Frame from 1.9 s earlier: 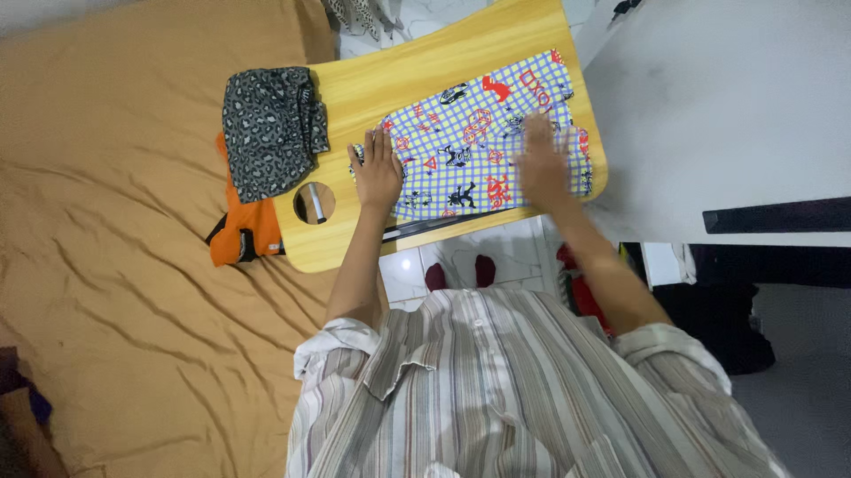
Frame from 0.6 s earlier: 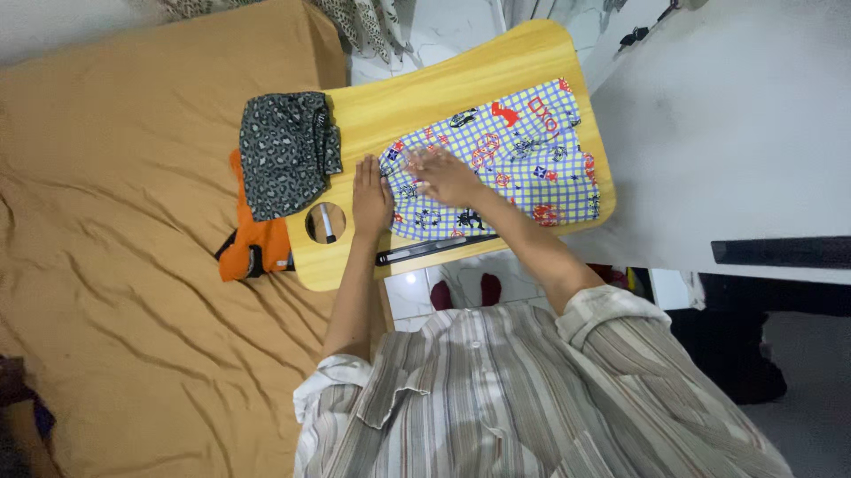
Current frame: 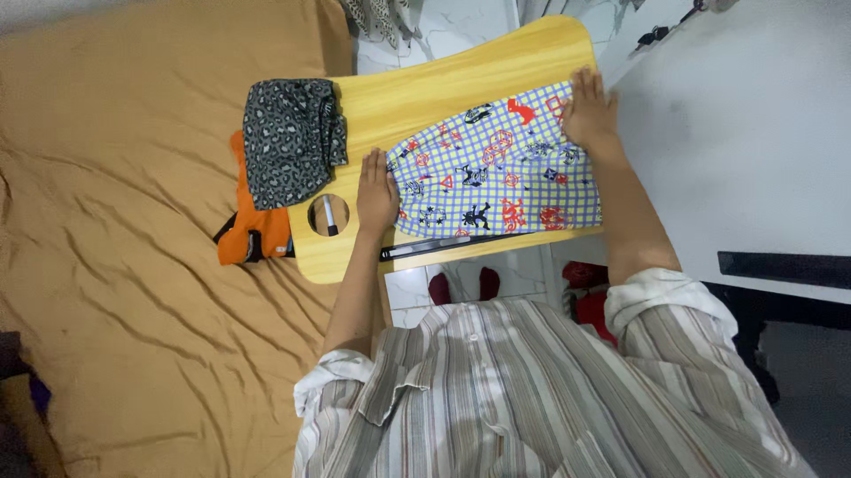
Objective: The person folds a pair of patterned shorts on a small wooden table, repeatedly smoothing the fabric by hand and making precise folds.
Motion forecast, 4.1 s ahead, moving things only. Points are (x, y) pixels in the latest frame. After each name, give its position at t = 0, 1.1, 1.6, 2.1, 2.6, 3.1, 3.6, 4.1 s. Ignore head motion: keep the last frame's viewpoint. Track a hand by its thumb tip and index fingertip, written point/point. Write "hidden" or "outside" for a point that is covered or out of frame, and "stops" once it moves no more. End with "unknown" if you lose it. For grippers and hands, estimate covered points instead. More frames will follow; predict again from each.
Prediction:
blue and yellow checked shorts with red and black prints: (495, 167) (485, 164) (493, 165) (493, 165) (516, 172) stops
left hand: (389, 173)/(382, 152) (380, 178)/(359, 162) (383, 181)/(372, 187) (377, 177)/(373, 185) (390, 170)/(383, 147) (418, 171)/(402, 144) (417, 168)/(399, 144) (409, 166)/(400, 145)
right hand: (563, 100)/(573, 70) (553, 153)/(559, 133) (547, 138)/(553, 133) (547, 148)/(546, 151) (547, 136)/(551, 123) (497, 134)/(499, 108) (482, 147)/(489, 114) (536, 194)/(533, 173)

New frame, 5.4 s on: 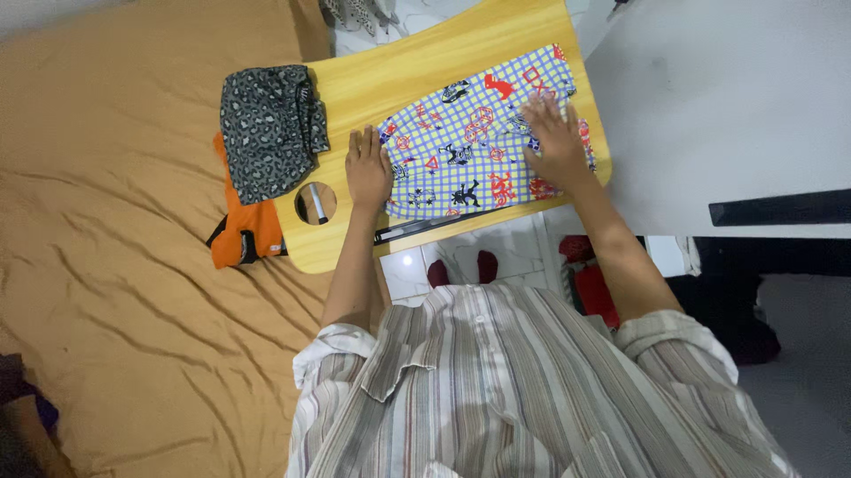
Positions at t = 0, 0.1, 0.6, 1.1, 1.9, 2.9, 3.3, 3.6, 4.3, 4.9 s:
left hand: (384, 150)/(375, 130) (385, 151)/(375, 131) (386, 150)/(376, 129) (389, 154)/(381, 131) (386, 155)/(379, 133) (379, 158)/(368, 134) (365, 167)/(352, 144) stops
right hand: (527, 147)/(532, 106) (527, 134)/(518, 108) (505, 131)/(502, 102) (493, 114)/(486, 88) (561, 63)/(572, 67) (536, 80)/(539, 55) (392, 175)/(374, 154) (397, 141)/(386, 118) (398, 192)/(391, 161) (538, 161)/(537, 133)

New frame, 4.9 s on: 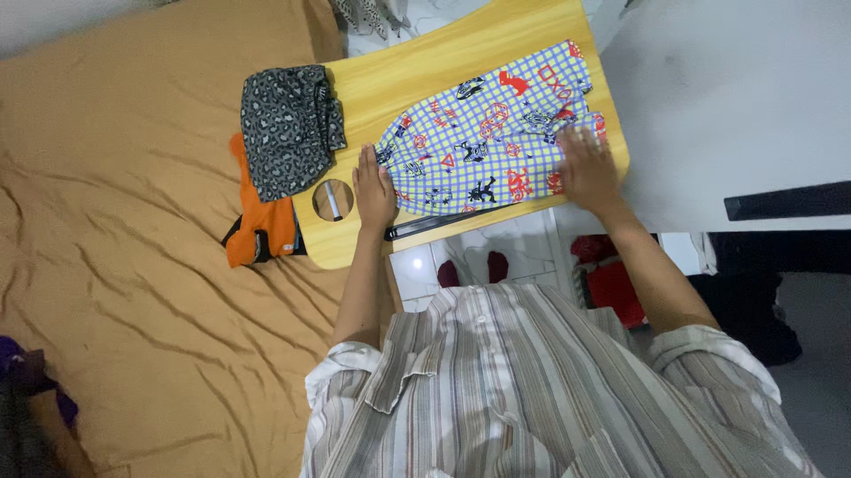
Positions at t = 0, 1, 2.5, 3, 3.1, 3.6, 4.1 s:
left hand: (383, 168)/(370, 146) (389, 171)/(375, 149) (389, 168)/(377, 164) (387, 164)/(375, 174) (385, 162)/(379, 173) (377, 166)/(377, 178) (369, 176)/(356, 164)
right hand: (559, 165)/(559, 137) (553, 110)/(570, 81) (590, 105)/(589, 106) (556, 100)/(563, 107) (565, 93)/(567, 104) (580, 116)/(583, 92) (592, 153)/(589, 137)

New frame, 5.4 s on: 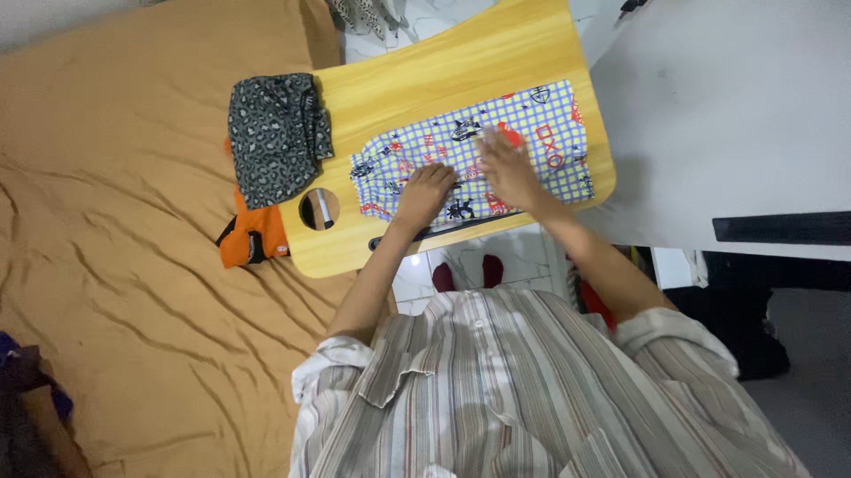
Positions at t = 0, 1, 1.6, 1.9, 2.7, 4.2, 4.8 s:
left hand: (448, 190)/(454, 174) (377, 163)/(368, 139) (374, 167)/(366, 143) (364, 167)/(360, 146) (363, 166)/(358, 145) (358, 170)/(351, 148) (358, 169)/(351, 148)
right hand: (483, 166)/(477, 138) (522, 110)/(528, 83) (389, 168)/(381, 142) (476, 126)/(476, 99) (392, 206)/(381, 177) (466, 171)/(464, 169) (430, 222)/(418, 196)

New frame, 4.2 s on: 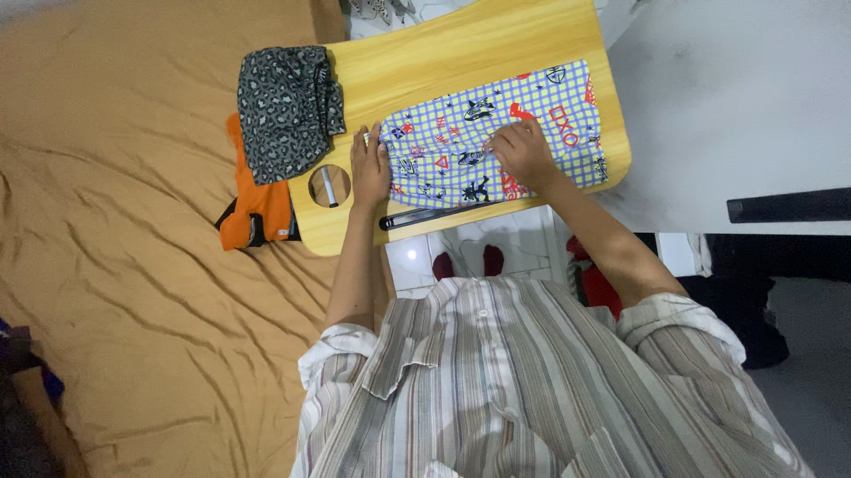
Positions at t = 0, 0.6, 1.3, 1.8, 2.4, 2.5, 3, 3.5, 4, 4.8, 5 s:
blue and yellow checked shorts with red and black prints: (492, 138) (492, 138) (492, 138) (486, 128) (487, 134) (487, 134) (487, 134) (487, 134) (487, 134) (477, 127) (475, 124)
left hand: (382, 147)/(376, 124) (383, 146)/(376, 124) (381, 144)/(375, 122) (377, 150)/(358, 144) (388, 137)/(384, 126) (406, 127)/(408, 116) (393, 147)/(382, 120) (376, 151)/(364, 127) (378, 155)/(367, 130) (369, 143)/(365, 154) (367, 145)/(364, 149)
right hand: (494, 150)/(492, 147) (456, 201)/(444, 174) (511, 190)/(527, 151) (589, 121)/(593, 135) (577, 90)/(584, 76) (542, 94)/(544, 65) (532, 98)/(547, 65) (438, 123)/(448, 93) (480, 127)/(489, 99) (560, 119)/(570, 114) (567, 104)/(565, 101)

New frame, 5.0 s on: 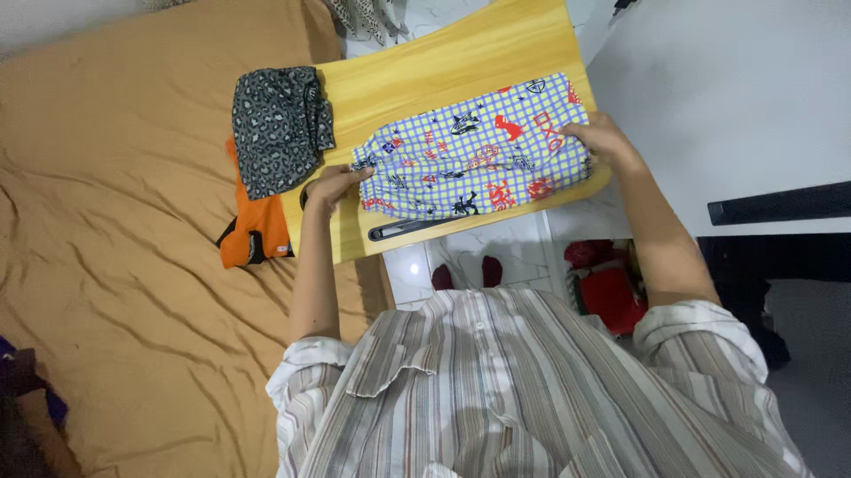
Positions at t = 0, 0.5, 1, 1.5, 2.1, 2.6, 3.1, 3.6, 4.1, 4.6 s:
blue and yellow checked shorts with red and black prints: (475, 150) (466, 100) (465, 118) (468, 120) (468, 125) (473, 142) (483, 153) stops
left hand: (371, 173)/(368, 177) (338, 142)/(330, 120) (357, 149)/(351, 159) (369, 148)/(357, 148) (369, 158)/(356, 147) (373, 187)/(345, 164) (404, 168)/(396, 145) (390, 168)/(379, 148) (376, 175)/(367, 161) (375, 171)/(365, 158)
right hand: (563, 128)/(562, 126) (590, 64)/(579, 68) (570, 121)/(594, 123) (559, 127)/(567, 129) (563, 142)/(581, 125) (575, 152)/(589, 150) (424, 171)/(416, 146) (535, 107)/(546, 79) (400, 171)/(398, 144) (513, 158)/(513, 130)

